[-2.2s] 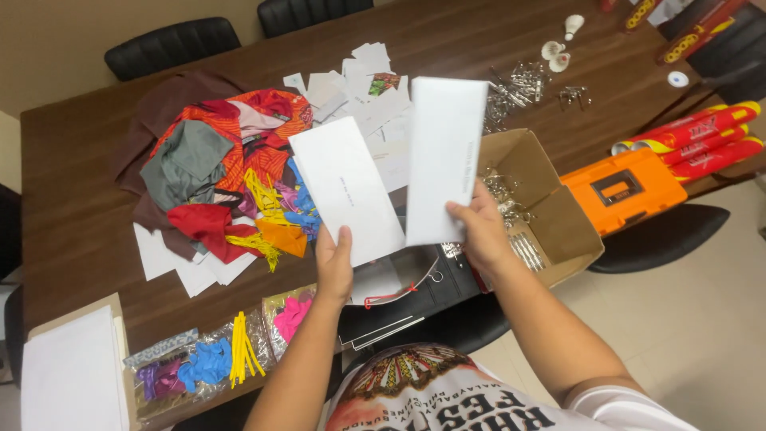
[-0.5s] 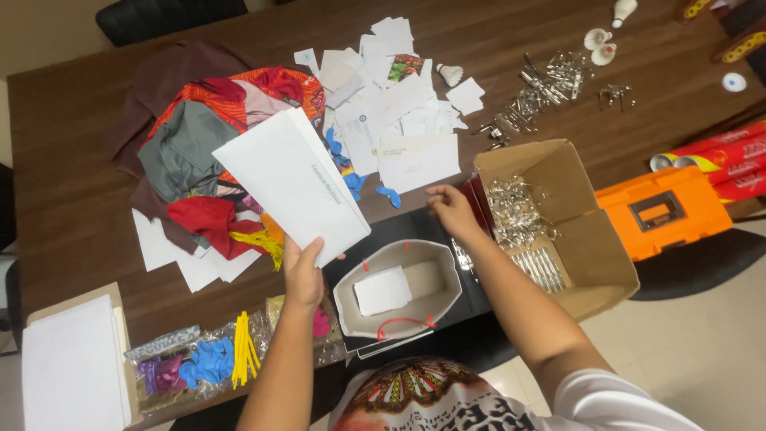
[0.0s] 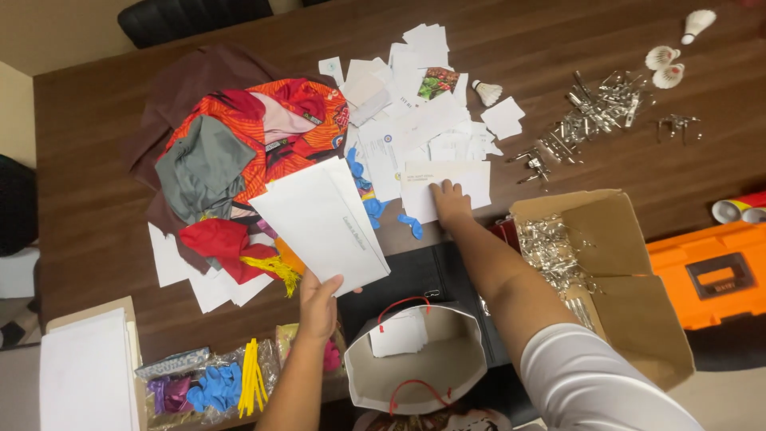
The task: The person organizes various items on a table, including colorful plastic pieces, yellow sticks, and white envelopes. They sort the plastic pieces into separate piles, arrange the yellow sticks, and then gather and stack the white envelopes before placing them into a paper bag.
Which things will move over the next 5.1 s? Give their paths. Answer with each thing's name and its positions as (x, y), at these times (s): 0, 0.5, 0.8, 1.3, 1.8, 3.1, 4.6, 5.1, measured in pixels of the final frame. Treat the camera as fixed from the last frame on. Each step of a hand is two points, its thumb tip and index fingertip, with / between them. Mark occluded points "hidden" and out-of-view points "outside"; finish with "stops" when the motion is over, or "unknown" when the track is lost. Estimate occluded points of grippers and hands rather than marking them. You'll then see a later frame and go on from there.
stack of white envelopes: (321, 225) (320, 227) (320, 234) (383, 264) (418, 268) (429, 190) (390, 191) (413, 264)
white envelope with green lettering: (320, 230) (319, 232) (317, 236) (381, 267) (414, 270) (426, 191) (385, 192) (408, 265)
plain white envelope: (446, 195) (440, 196) (430, 176) (488, 258) (459, 271) hidden hidden hidden
cream envelope: (446, 170) (446, 170) (446, 170) (446, 170) (446, 170) (482, 180) (457, 154) (464, 213)
left hand: (337, 274)/(336, 253) (335, 278)/(335, 257) (330, 283)/(331, 257) (379, 329)/(378, 282) (414, 344)/(405, 305) (411, 235)/(407, 199) (379, 246)/(369, 205) (388, 311)/(383, 273)
right hand: (442, 206)/(433, 186) (438, 188)/(437, 183) (438, 179)/(444, 172) (478, 238)/(443, 229) (464, 234)/(435, 223) (473, 200)/(467, 186) (441, 185)/(450, 164) (460, 275)/(433, 263)

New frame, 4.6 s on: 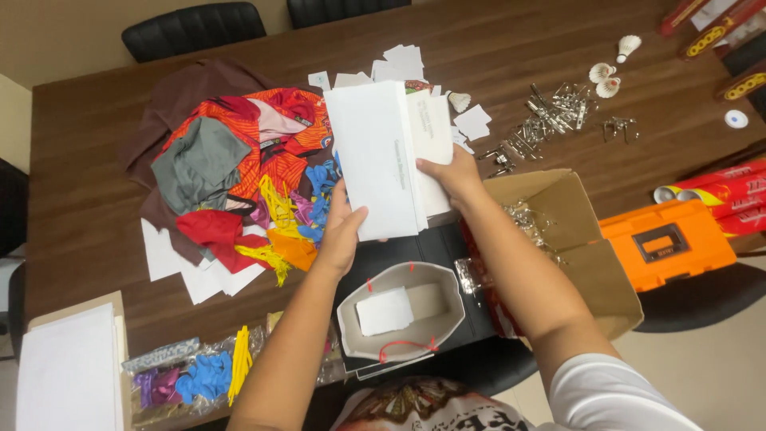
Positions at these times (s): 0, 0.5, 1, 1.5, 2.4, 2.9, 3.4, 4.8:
stack of white envelopes: (375, 160) (395, 214) (394, 245) (393, 251) (397, 263) (407, 276) (413, 275) (437, 253)
white envelope with green lettering: (371, 162) (391, 215) (390, 247) (382, 255) (375, 255) hidden hidden hidden
cream envelope: (432, 150) (439, 200) (439, 220) (450, 219) (440, 246) (423, 255) (415, 258) (438, 248)
left hand: (366, 206)/(357, 174) (375, 261)/(370, 227) (375, 294)/(358, 265) (378, 294)/(374, 272) (395, 310)/(383, 272) (372, 304)/(376, 271) (394, 311)/(386, 276) (376, 284)/(376, 261)
right hand: (418, 163)/(425, 148) (433, 217)/(411, 211) (449, 254)/(429, 246) (446, 275)/(435, 249) (458, 263)/(454, 245) (435, 309)/(439, 313) (421, 286)/(432, 251) (477, 270)/(478, 238)

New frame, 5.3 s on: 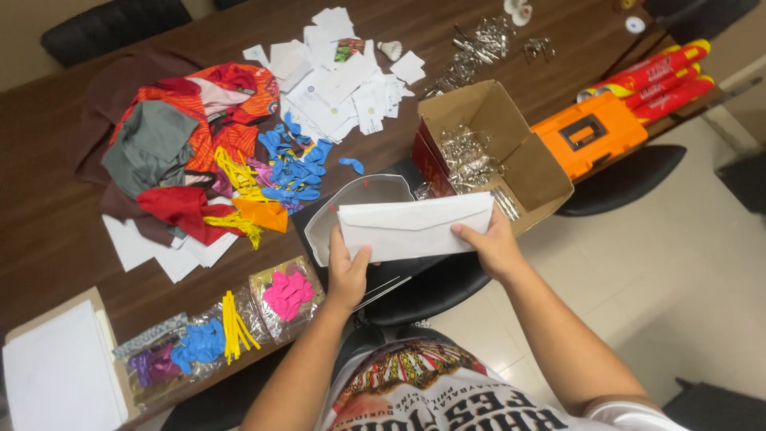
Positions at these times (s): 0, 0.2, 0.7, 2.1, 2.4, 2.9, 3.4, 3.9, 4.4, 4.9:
stack of white envelopes: (415, 229) (404, 250) (319, 316) (146, 398) (116, 425) (102, 386) (97, 383) (100, 379) stops
cream envelope: (415, 232) (404, 252) (320, 318) (146, 398) (116, 425) (102, 386) (97, 383) (100, 379) stops
left hand: (368, 247)/(355, 218) (359, 275)/(342, 246) (274, 360)/(246, 330) outside/(120, 418) outside/(105, 423) (80, 411)/(92, 398) (72, 410)/(68, 399) (72, 412)/(63, 402) outside outside
right hand: (455, 227)/(463, 204) (445, 244)/(449, 218) (355, 309)/(353, 278) (132, 390)/(124, 369) (79, 421)/(69, 406) (91, 396)/(99, 373) (96, 387)/(112, 358) (106, 385)/(125, 360) (103, 390)/(125, 365) (107, 383)/(125, 356)

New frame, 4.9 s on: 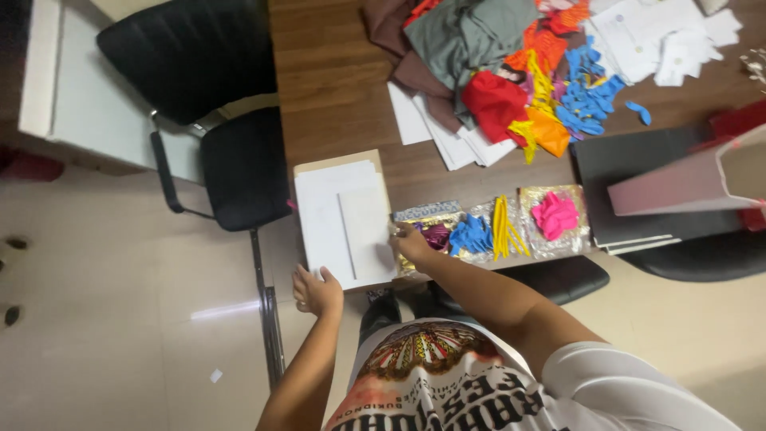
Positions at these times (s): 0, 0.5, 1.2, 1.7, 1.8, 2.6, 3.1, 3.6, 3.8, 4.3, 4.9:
paper bag with red handles: (700, 182) (700, 182) (700, 182) (700, 182) (700, 182) (706, 181) (709, 172) outside outside outside outside
left hand: (325, 268)/(300, 265) (480, 270)/(470, 245) (654, 265)/(655, 247) (702, 215)/(696, 205) (685, 204)/(675, 195) (691, 189)/(681, 185) (722, 173)/(697, 165) outside/(759, 175) outside/(744, 177) (747, 178)/(706, 169) (662, 123)/(662, 123)
right hand: (389, 241)/(395, 224) (544, 267)/(536, 254) (706, 266)/(699, 257) outside outside outside outside outside outside outside (699, 139)/(696, 129)

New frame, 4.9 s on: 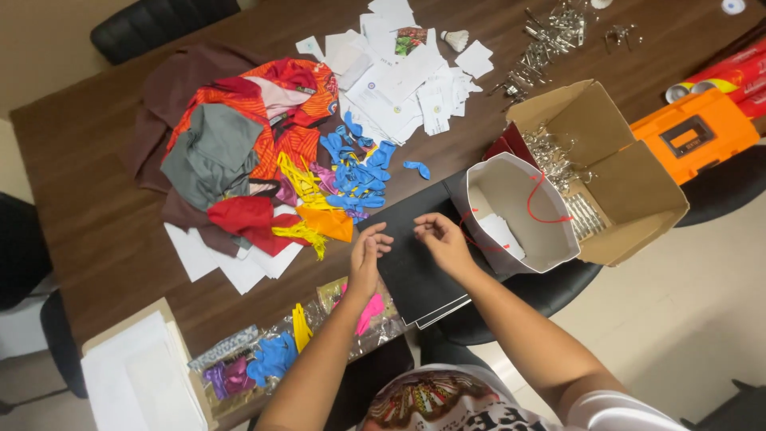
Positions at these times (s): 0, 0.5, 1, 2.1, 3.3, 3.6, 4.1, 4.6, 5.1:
bunch of white paper slips: (440, 101) (440, 101) (441, 106) (397, 145) (387, 248) (389, 257) (370, 258) stops
small white paper square: hidden hidden hidden hidden hidden (409, 267) (419, 269) (422, 271) (426, 272)
left hand: (370, 237)/(383, 226) (358, 187)/(366, 181) (366, 152)/(373, 148) (354, 168)/(360, 165) (383, 258)/(384, 245) (385, 274)/(387, 257) (376, 275)/(376, 261) stops
right hand: (422, 232)/(417, 222) (395, 156)/(395, 149) (422, 118)/(456, 117) (387, 138)/(406, 132) (395, 256)/(405, 235) (409, 259)/(407, 247) (423, 261)/(419, 250) (424, 260)/(420, 252) (431, 268)/(422, 253)

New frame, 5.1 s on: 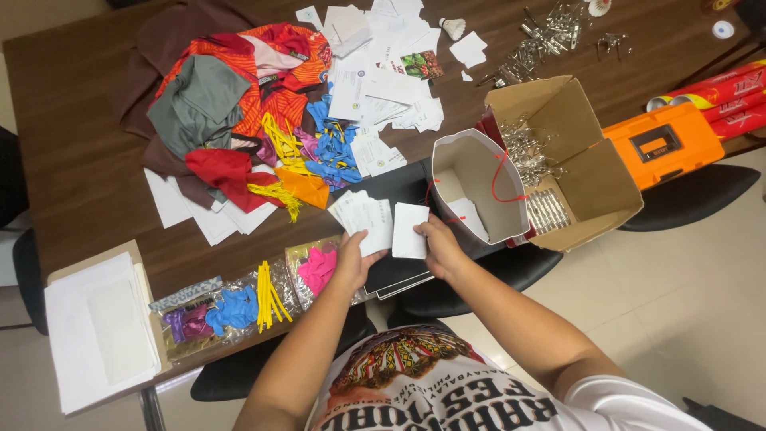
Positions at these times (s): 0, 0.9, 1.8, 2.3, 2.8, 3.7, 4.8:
bunch of white paper slips: (363, 221) (366, 223) (349, 225) (338, 225) (348, 220) (345, 220) (324, 221)
small white paper square: hidden hidden hidden hidden hidden (362, 230) (388, 210)
left hand: (365, 231)/(368, 222) (366, 236)/(372, 229) (347, 233)/(350, 222) (335, 232)/(340, 222) (346, 232)/(348, 224) (347, 231)/(350, 220) (330, 231)/(326, 219)
right hand: (416, 227)/(409, 213) (385, 221)/(394, 206) (383, 217)/(379, 212) (344, 236)/(357, 217) (381, 216)/(384, 213) (368, 230)/(376, 215) (390, 210)/(392, 200)

